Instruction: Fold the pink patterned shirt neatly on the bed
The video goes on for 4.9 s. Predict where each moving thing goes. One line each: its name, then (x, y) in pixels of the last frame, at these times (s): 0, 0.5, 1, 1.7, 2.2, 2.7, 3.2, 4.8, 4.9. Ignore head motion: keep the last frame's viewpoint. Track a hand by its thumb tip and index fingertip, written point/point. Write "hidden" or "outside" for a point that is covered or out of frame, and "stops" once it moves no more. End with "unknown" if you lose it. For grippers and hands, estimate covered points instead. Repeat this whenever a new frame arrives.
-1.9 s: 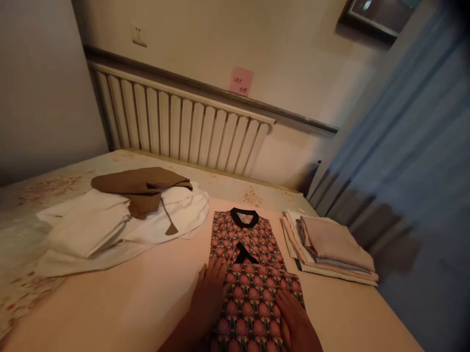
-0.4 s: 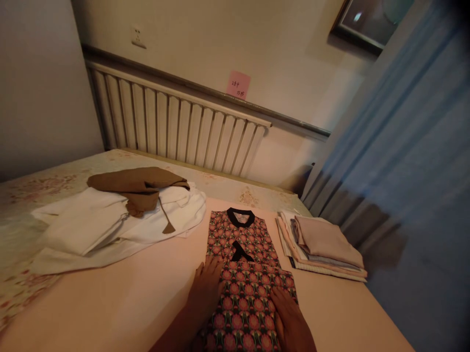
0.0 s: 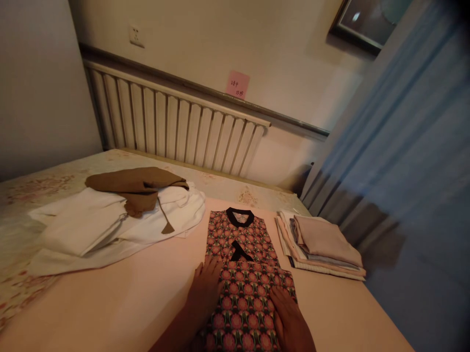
pink patterned shirt with black collar: (244, 277) (244, 277) (244, 277) (243, 281) (244, 281) (246, 287) (244, 274) (242, 269) (242, 269)
right hand: (277, 311)/(269, 292) (277, 311)/(269, 292) (277, 312)/(269, 293) (298, 348)/(288, 328) (294, 345)/(286, 333) outside/(289, 339) (257, 251)/(258, 238) (252, 218)/(249, 217) (243, 215)/(240, 215)

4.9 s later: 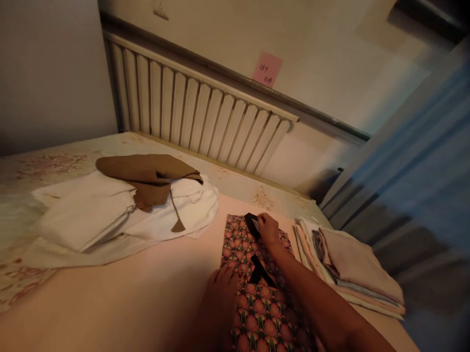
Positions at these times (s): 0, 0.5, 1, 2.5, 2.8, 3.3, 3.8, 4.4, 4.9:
left hand: (234, 293)/(241, 275) (240, 291)/(242, 277) (246, 301)/(249, 291) (244, 299)/(248, 290) (242, 296)/(249, 288) (240, 298)/(248, 286) (241, 297)/(248, 290) stops
right hand: (261, 218)/(257, 218) (229, 216)/(230, 215) (227, 212)/(230, 209) (221, 231)/(228, 218) (221, 231)/(228, 218) (221, 231)/(228, 218) (221, 230)/(228, 218) (222, 231)/(228, 218) (245, 264)/(243, 242)

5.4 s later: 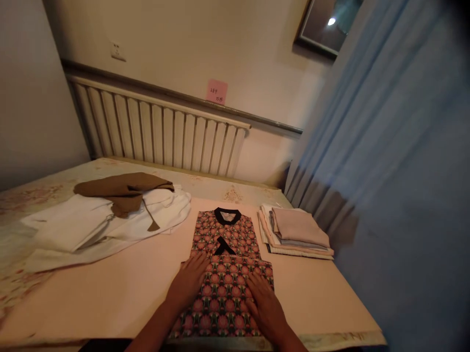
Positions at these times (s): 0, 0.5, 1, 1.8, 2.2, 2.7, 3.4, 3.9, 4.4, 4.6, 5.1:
pink patterned shirt with black collar: (225, 270) (225, 270) (225, 270) (227, 267) (226, 267) (228, 273) (230, 266) (226, 259) stops
left hand: (204, 272)/(210, 260) (199, 285)/(204, 268) (196, 339)/(203, 302) (178, 329)/(199, 312) (177, 320)/(190, 297) (184, 312)/(197, 291) (197, 250)/(198, 257) (198, 244)/(194, 254) (194, 265)/(196, 267) (194, 270)/(194, 273) (195, 286)/(196, 272)
right hand: (249, 300)/(244, 278) (249, 304)/(246, 282) (263, 336)/(256, 308) (274, 326)/(264, 309) (275, 313)/(264, 296) (274, 307)/(264, 290) (272, 252)/(272, 262) (260, 250)/(261, 258) (264, 265)/(264, 272) (267, 272)/(264, 271) (272, 286)/(267, 269)

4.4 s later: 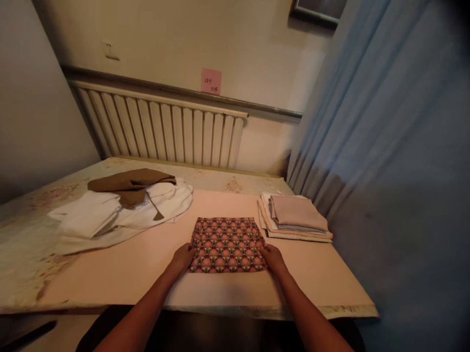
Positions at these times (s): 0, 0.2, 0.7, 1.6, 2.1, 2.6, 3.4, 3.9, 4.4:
left hand: (195, 249)/(196, 250) (195, 253)/(195, 255) (194, 265)/(196, 254) (188, 266)/(189, 259) (188, 268)/(188, 262) unknown
right hand: (260, 247)/(260, 253) (263, 253)/(260, 252) (265, 265)/(263, 250) (265, 267)/(265, 264) (265, 270)/(266, 267) (264, 271)/(266, 267) (265, 270)/(265, 270) (264, 267)/(265, 269) unknown

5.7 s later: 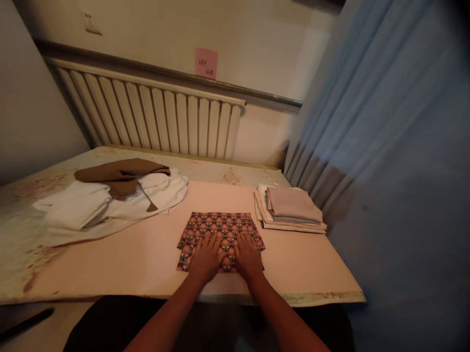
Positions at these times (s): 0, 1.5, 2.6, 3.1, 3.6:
left hand: (223, 251)/(223, 236) (201, 241)/(199, 229) (215, 231)/(215, 219) (213, 227)/(210, 216) (207, 226)/(205, 215)
right hand: (237, 246)/(237, 235) (237, 248)/(235, 240) (222, 230)/(220, 221) (228, 227)/(231, 216) (237, 228)/(242, 217)

